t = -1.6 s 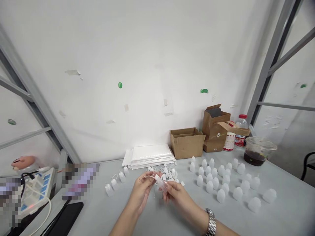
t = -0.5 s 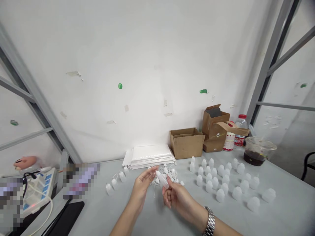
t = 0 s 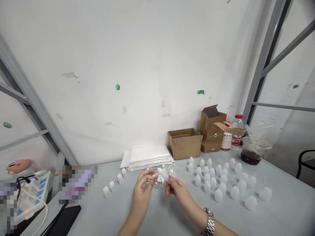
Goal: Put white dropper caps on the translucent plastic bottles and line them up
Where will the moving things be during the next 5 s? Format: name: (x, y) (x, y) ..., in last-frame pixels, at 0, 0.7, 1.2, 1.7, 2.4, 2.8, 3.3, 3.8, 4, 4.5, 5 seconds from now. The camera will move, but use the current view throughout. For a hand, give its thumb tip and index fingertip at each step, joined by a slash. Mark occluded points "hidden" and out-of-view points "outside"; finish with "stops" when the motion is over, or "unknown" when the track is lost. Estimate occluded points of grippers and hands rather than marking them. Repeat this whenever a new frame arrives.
translucent plastic bottle: (165, 176) (161, 180) (160, 182) (162, 186) (162, 185) (163, 181) (163, 178) (163, 181) stops
white dropper cap: (159, 171) (155, 175) (155, 177) (157, 180) (157, 178) (158, 178) (158, 174) (157, 177) (157, 178) (156, 179) (156, 180)
left hand: (157, 178)/(156, 181) (157, 177)/(158, 169) (156, 176)/(158, 175) (157, 177)/(158, 175) (155, 175)/(159, 173) (158, 175)/(161, 177) (147, 170)/(149, 168) (148, 171)/(151, 163) (149, 171)/(152, 164) (150, 172)/(153, 165) (152, 176)/(155, 169)
right hand: (171, 173)/(166, 187) (163, 181)/(163, 189) (162, 183)/(160, 191) (163, 179)/(160, 188) (166, 179)/(161, 191) (165, 177)/(164, 187) (165, 179)/(164, 184) (164, 184)/(162, 186) stops

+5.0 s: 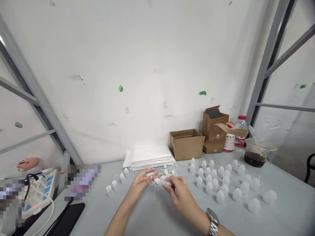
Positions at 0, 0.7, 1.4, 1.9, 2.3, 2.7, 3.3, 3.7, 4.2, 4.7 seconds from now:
translucent plastic bottle: (165, 183) (162, 182) (106, 205) (98, 201) (99, 200) (102, 196) (102, 195) (108, 193) stops
white dropper cap: (157, 180) (156, 180) (106, 202) (98, 198) (98, 197) (101, 194) (100, 193) (106, 189) stops
left hand: (153, 176)/(157, 170) (154, 173)/(160, 175) (116, 201)/(112, 197) (105, 197)/(103, 195) (111, 191)/(109, 191) (113, 189)/(111, 188) (114, 188)/(111, 188) (112, 190)/(100, 185) (156, 202)/(155, 191) (172, 189)/(169, 182)
right hand: (166, 184)/(164, 186) (163, 182)/(165, 189) (160, 187)/(156, 192) (159, 186)/(157, 191) (159, 186)/(157, 192) (159, 186)/(157, 190) (160, 185)/(157, 189) (159, 185)/(157, 190) (184, 166)/(183, 169) (188, 164)/(187, 165)

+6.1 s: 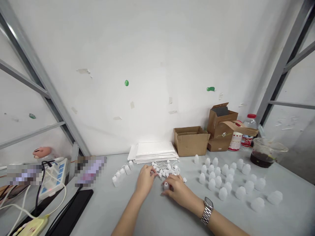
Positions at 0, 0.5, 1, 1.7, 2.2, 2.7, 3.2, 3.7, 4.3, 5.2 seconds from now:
translucent plastic bottle: (166, 186) (168, 176) (168, 177) (171, 178) (170, 176) (168, 174) stops
white dropper cap: hidden (152, 167) (151, 166) (152, 168) (154, 165) (154, 165) (163, 169) stops
left hand: (156, 174)/(156, 173) (155, 162)/(151, 163) (153, 163)/(152, 162) (156, 167)/(153, 164) (155, 164)/(155, 164) (154, 162)/(155, 162) (165, 166)/(167, 167) (165, 168)/(170, 168) (164, 168)/(171, 175) (164, 167)/(169, 166)
right hand: (163, 192)/(163, 188) (167, 180)/(165, 178) (167, 180)/(165, 176) (168, 179)/(167, 177) (169, 180)/(167, 176) (167, 177)/(168, 178) (164, 179)/(167, 181) (166, 176)/(167, 185) (170, 175)/(165, 184) (169, 174)/(167, 183)

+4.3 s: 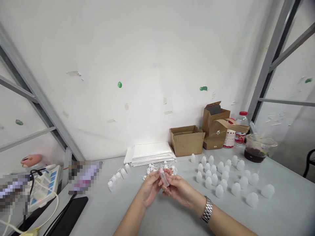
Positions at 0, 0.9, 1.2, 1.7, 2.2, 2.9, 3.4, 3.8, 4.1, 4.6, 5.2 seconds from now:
left hand: (161, 169)/(167, 176) (160, 168)/(165, 167) (163, 170)/(166, 169) (160, 168)/(165, 166) (160, 169)/(165, 166) (162, 169)/(165, 167) (160, 168)/(163, 166) (162, 170)/(164, 165) (159, 166)/(165, 165) stops
right hand: (166, 176)/(161, 185) (165, 175)/(164, 184) (164, 175)/(166, 187) (166, 175)/(162, 182) (166, 173)/(166, 182) (167, 172)/(165, 181) (163, 175)/(162, 181) (165, 174)/(164, 179) (165, 173)/(165, 183) stops

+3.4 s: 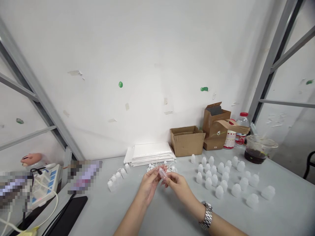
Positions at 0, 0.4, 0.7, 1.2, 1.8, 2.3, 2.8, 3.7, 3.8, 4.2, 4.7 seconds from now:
translucent plastic bottle: (163, 175) (167, 176) (164, 174) (166, 176) (165, 176) (169, 166) (169, 167) (168, 169) (168, 169) (168, 175) (169, 175)
white dropper cap: (160, 170) (161, 170) (160, 168) (161, 169) (161, 170) (151, 171) hidden hidden hidden hidden hidden
left hand: (160, 168)/(163, 166) (162, 170)/(164, 165) (159, 166)/(165, 165) (162, 170)/(165, 166) (162, 168)/(167, 166) (154, 177)/(152, 174) (150, 179)/(154, 179) (149, 169)/(152, 163) (148, 167)/(151, 161) (152, 167)/(150, 160) (149, 170)/(153, 163)
right hand: (163, 176)/(162, 181) (165, 175)/(164, 180) (165, 174)/(165, 184) (165, 173)/(166, 185) (167, 172)/(165, 183) (172, 166)/(168, 174) (169, 169)/(167, 170) (166, 172)/(168, 174) (166, 173)/(169, 174) (165, 173)/(165, 178) (166, 172)/(165, 178)

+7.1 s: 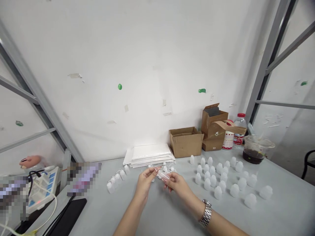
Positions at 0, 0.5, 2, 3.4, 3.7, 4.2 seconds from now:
left hand: (158, 169)/(160, 168) (158, 169)/(159, 169) (157, 167)/(163, 164) (151, 165)/(151, 162) stops

